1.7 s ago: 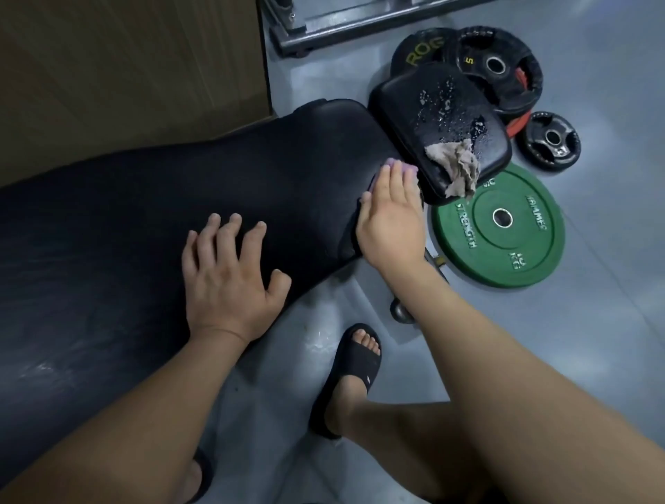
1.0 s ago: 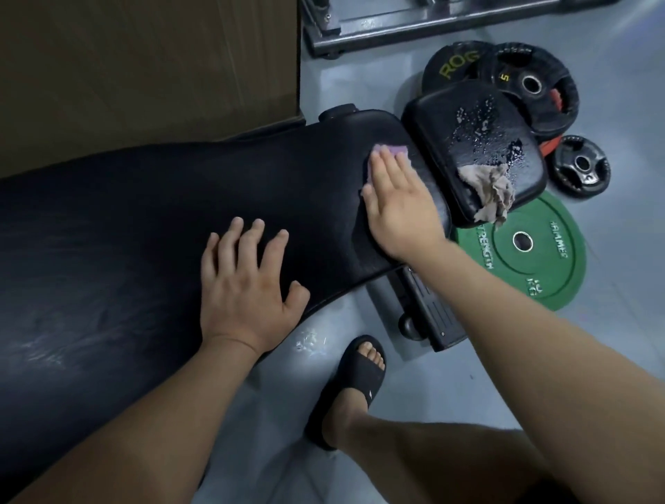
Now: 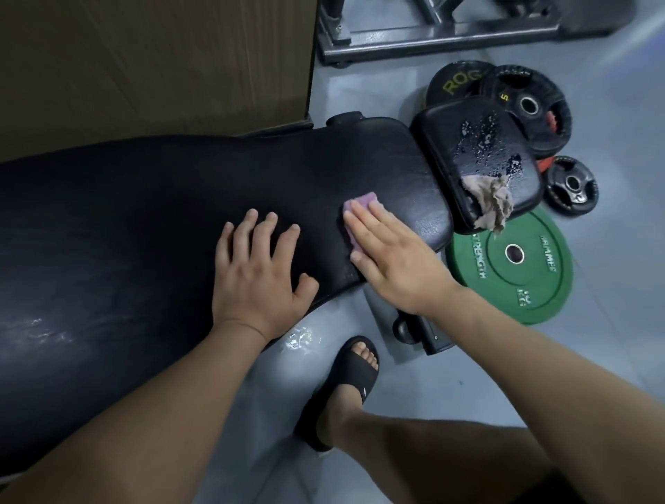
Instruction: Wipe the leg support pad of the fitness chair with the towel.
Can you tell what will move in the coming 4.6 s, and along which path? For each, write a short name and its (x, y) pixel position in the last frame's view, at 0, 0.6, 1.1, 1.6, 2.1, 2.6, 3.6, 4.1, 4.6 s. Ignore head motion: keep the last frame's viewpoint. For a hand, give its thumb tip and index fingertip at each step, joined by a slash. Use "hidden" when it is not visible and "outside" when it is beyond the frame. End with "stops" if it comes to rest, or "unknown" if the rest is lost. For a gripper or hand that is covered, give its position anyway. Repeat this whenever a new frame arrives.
purple towel: (361, 208) (275, 265) (251, 245) (182, 269) (143, 319) (166, 331) (237, 235) (91, 319) (90, 336)
left hand: (301, 273)/(286, 229) (143, 363)/(143, 314) (124, 397)/(85, 317) (124, 397)/(86, 308) (125, 397)/(88, 307) (126, 398)/(89, 308) (66, 399)/(31, 313) (67, 394)/(26, 309) (42, 428)/outside
right hand: (358, 250)/(352, 211) (263, 310)/(264, 268) (240, 286)/(241, 245) (190, 319)/(181, 276) (152, 373)/(141, 325) (173, 377)/(163, 327) (240, 260)/(258, 251) (125, 349)/(97, 304) (126, 360)/(96, 316)

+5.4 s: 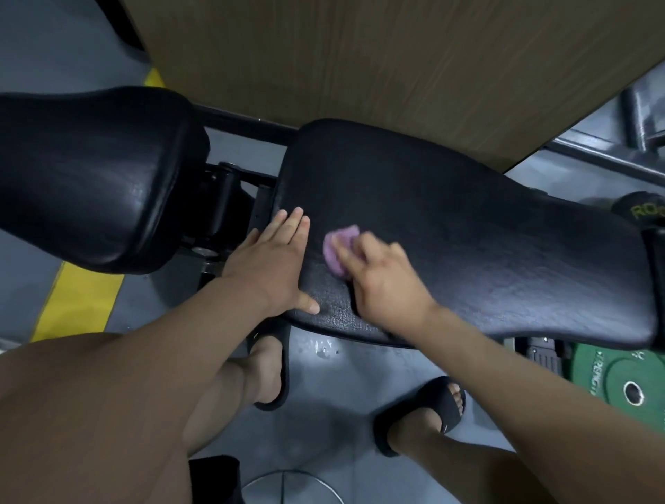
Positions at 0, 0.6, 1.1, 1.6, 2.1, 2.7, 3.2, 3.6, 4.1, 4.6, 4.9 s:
purple towel: (339, 248) (310, 287) (272, 232) (299, 230) (303, 187) (343, 123) (279, 205) (270, 271) (322, 253) (359, 272) (382, 239)
left hand: (322, 304)/(305, 208) (262, 270)/(255, 219) (235, 226)/(231, 217) (266, 204)/(265, 206) (308, 199)/(289, 178) (344, 115)/(338, 125) (278, 213)/(278, 209) (271, 294)/(262, 287) (319, 296)/(320, 249) (370, 322)/(368, 273) (413, 283)/(391, 235)
right hand: (361, 276)/(344, 235) (336, 311)/(306, 276) (298, 250)/(271, 223) (335, 223)/(336, 201) (369, 235)/(372, 210) (370, 234)/(372, 210) (369, 236)/(373, 212) (375, 272)/(372, 248) (480, 365)/(467, 347) (473, 371)/(467, 338) (466, 365)/(467, 337)

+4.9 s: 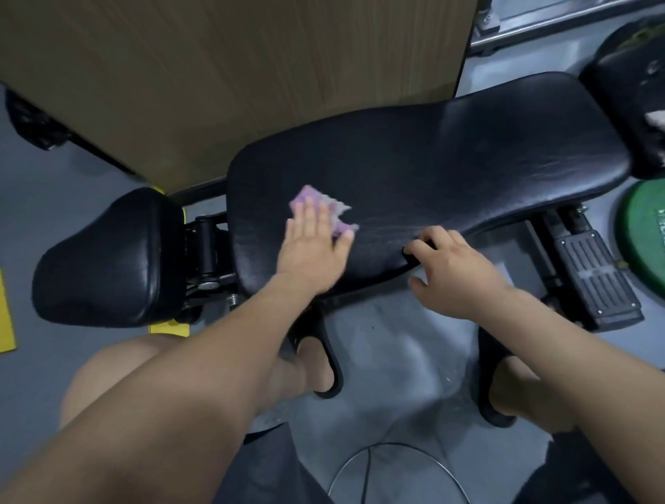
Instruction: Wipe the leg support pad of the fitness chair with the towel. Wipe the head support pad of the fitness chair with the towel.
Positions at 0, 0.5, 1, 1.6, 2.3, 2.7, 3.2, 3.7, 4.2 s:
purple towel: (318, 211) (322, 207) (250, 240) (432, 229) (578, 124) (567, 162) (541, 103) (522, 144) (522, 144)
crumpled off-white cloth: (658, 125) (658, 125) (658, 125) (658, 125) (658, 125) (658, 125) outside outside outside
left hand: (346, 231)/(318, 204) (341, 225)/(334, 199) (274, 248)/(252, 233) (453, 256)/(457, 225) (588, 144)/(602, 119) (579, 183)/(590, 159) (591, 142)/(569, 127) (634, 150)/(606, 114) (631, 151)/(598, 118)
right hand: (414, 275)/(411, 252) (441, 259)/(425, 252) (417, 251)/(415, 250) (543, 259)/(526, 247) outside outside outside outside outside

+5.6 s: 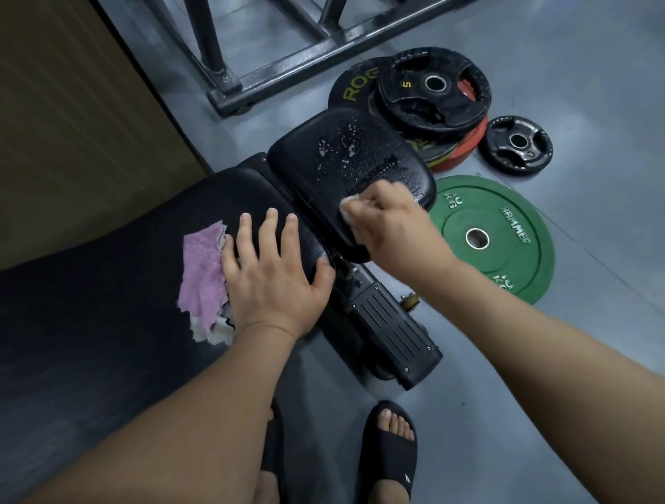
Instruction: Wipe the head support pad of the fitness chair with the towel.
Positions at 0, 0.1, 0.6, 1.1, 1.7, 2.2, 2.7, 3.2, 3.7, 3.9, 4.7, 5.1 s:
crumpled off-white cloth: (349, 208) (387, 182) (402, 167) (383, 157) (380, 147) (348, 114) (279, 141) (280, 137) (279, 152) (309, 185) (346, 224) (354, 221)
right hand: (360, 218)/(354, 218) (394, 179)/(392, 188) (409, 173)/(402, 174) (384, 152)/(378, 149) (380, 146)/(372, 142) (359, 112)/(342, 106) (300, 144)/(282, 145) (297, 135)/(274, 136) (294, 164)/(286, 168) (325, 196)/(304, 199) (357, 239)/(332, 228) (355, 237)/(339, 223)

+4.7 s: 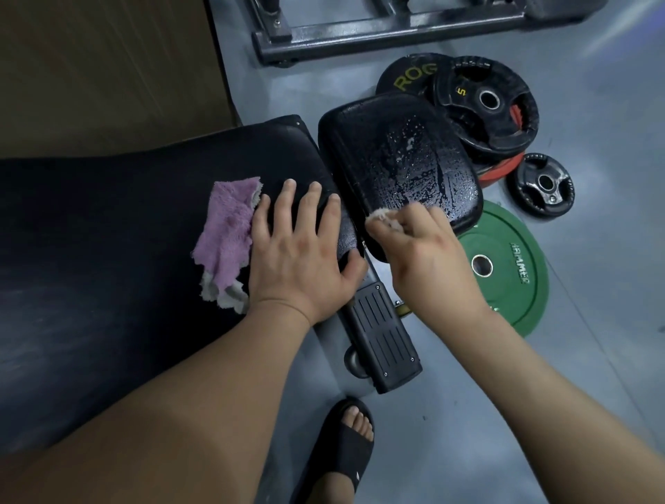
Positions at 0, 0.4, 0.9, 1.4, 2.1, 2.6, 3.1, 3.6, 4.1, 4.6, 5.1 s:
crumpled off-white cloth: (384, 219) (394, 219) (434, 174) (404, 155) (410, 116) (368, 122) (375, 99) (407, 109) (437, 119) (482, 206) (434, 243)
right hand: (395, 239)/(372, 220) (394, 236)/(381, 217) (440, 192)/(433, 170) (412, 160)/(409, 166) (425, 126)/(416, 129) (384, 139)/(372, 136) (387, 109)/(376, 110) (419, 106)/(405, 103) (443, 113)/(434, 108) (486, 199)/(486, 188) (433, 249)/(449, 236)

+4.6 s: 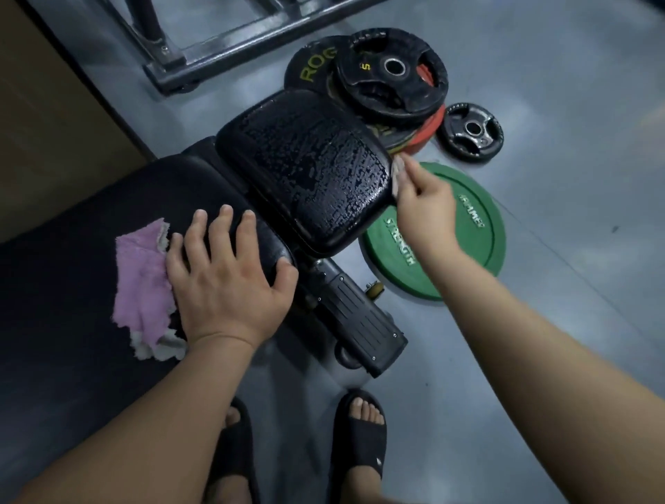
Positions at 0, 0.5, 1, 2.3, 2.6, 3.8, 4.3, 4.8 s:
crumpled off-white cloth: (397, 175) (362, 224) (390, 208) (360, 233) (401, 186) (351, 106) (365, 121) (335, 96)
right hand: (396, 168)/(397, 156) (361, 231)/(374, 213) (392, 214)/(397, 200) (359, 238)/(368, 224) (397, 188)/(393, 176) (361, 111)/(339, 111) (370, 131)/(362, 128) (338, 104)/(331, 109)

